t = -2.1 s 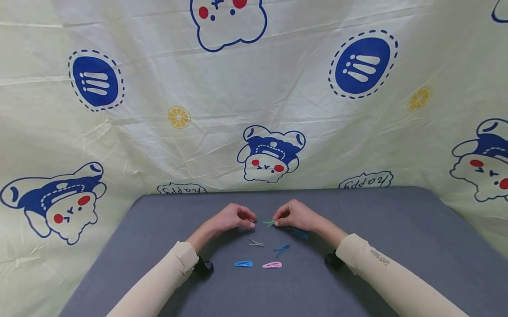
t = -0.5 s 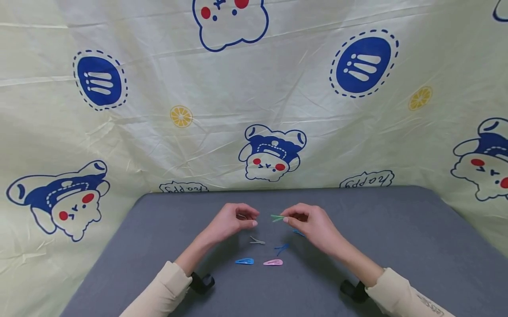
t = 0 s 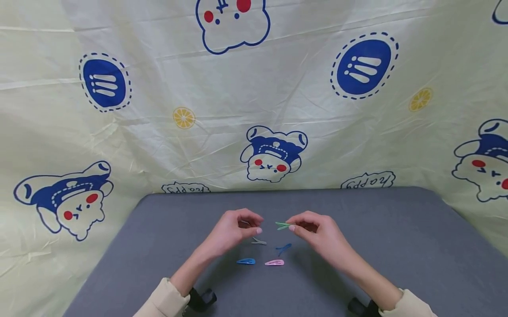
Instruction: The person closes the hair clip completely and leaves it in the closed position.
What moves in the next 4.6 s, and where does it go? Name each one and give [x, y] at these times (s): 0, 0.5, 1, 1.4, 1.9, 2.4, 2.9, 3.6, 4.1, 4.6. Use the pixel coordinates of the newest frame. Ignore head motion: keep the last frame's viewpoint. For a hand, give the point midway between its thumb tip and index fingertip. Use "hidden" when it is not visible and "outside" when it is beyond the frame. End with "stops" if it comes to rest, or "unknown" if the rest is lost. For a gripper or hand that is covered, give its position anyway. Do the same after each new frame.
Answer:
green snap hair clip: [283, 225] [287, 236] [287, 245] [287, 247] [284, 251] [282, 253] [282, 257] [282, 257] [284, 251] [284, 252]
left hand: [272, 225] [275, 236] [277, 245] [280, 245] [290, 251] [290, 253] stops
right hand: [296, 224] [300, 234] [302, 242] [301, 242] [298, 248] [295, 250] [294, 253] [295, 256] [298, 251] [298, 250]

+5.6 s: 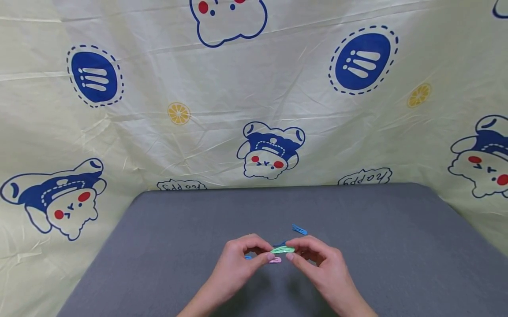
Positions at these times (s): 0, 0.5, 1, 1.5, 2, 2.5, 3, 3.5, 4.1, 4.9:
green snap hair clip: [283, 250] [286, 248] [297, 249] [297, 250] [298, 252] [298, 251] [299, 253] [299, 256] stops
left hand: [286, 252] [288, 250] [297, 251] [297, 253] [299, 255] [298, 253] [299, 255] [300, 258] [300, 257] [296, 253]
right hand: [295, 246] [297, 246] [308, 249] [309, 250] [309, 252] [309, 251] [310, 253] [311, 255] [311, 255] [312, 250]

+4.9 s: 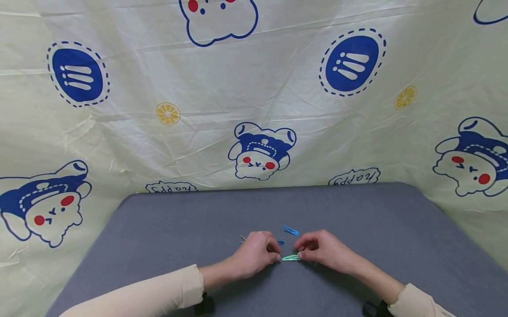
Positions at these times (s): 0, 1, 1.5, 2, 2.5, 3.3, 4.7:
blue snap hair clip: [280, 242] [280, 242] [274, 243] [273, 243] [271, 239] [269, 236] [276, 253]
left hand: [289, 254] [272, 236] [272, 241] [270, 239] [268, 236] [266, 234] [266, 249]
right hand: [303, 250] [289, 239] [286, 241] [286, 240] [284, 239] [284, 235] [289, 248]

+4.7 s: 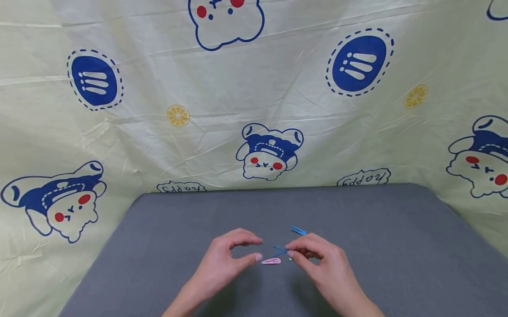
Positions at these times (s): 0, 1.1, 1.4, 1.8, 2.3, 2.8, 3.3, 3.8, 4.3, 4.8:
blue snap hair clip: [281, 251] [276, 255] [275, 255] [275, 259] [276, 262] [276, 258] [274, 257] [269, 260] [258, 273] [247, 277]
left hand: [272, 248] [283, 255] [282, 255] [281, 258] [282, 260] [279, 259] [277, 256] [271, 261] [259, 272] [249, 277]
right hand: [295, 248] [290, 253] [290, 253] [290, 257] [291, 259] [290, 253] [286, 256] [279, 262] [270, 273] [261, 279]

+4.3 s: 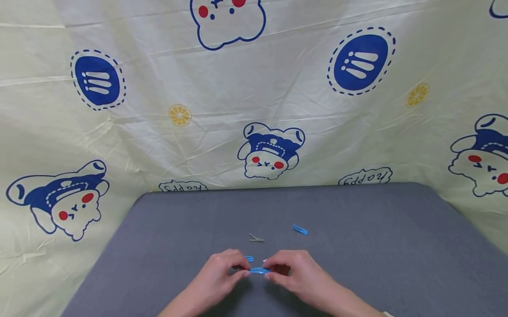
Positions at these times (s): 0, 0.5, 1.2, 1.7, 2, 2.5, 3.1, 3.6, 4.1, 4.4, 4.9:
blue snap hair clip: [260, 271] [249, 276] [244, 278] stops
left hand: [261, 271] [250, 276] [245, 276] [244, 279] [245, 279] [244, 260] [251, 237] [255, 236] stops
right hand: [271, 271] [262, 278] [257, 280] [257, 281] [258, 281] [262, 265] [270, 241] [269, 239] stops

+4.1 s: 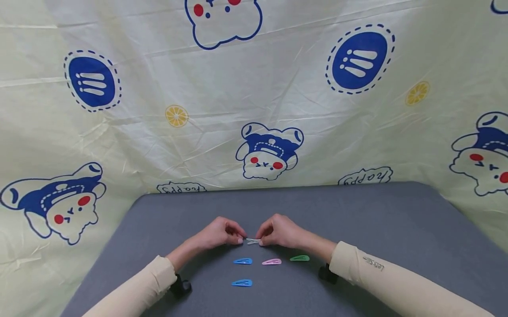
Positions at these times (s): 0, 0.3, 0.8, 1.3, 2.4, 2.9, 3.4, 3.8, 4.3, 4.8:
light gray snap hair clip: [254, 240] [255, 242] [256, 239] [260, 234] [272, 229] [275, 240] [277, 249] [275, 254] [275, 259] [275, 262]
left hand: [253, 237] [254, 238] [254, 238] [256, 234] [264, 231] [267, 239] [273, 248] [281, 256] [281, 259] [280, 261]
right hand: [267, 240] [268, 240] [270, 237] [273, 233] [286, 228] [290, 238] [292, 246] [291, 251] [288, 255] [289, 257]

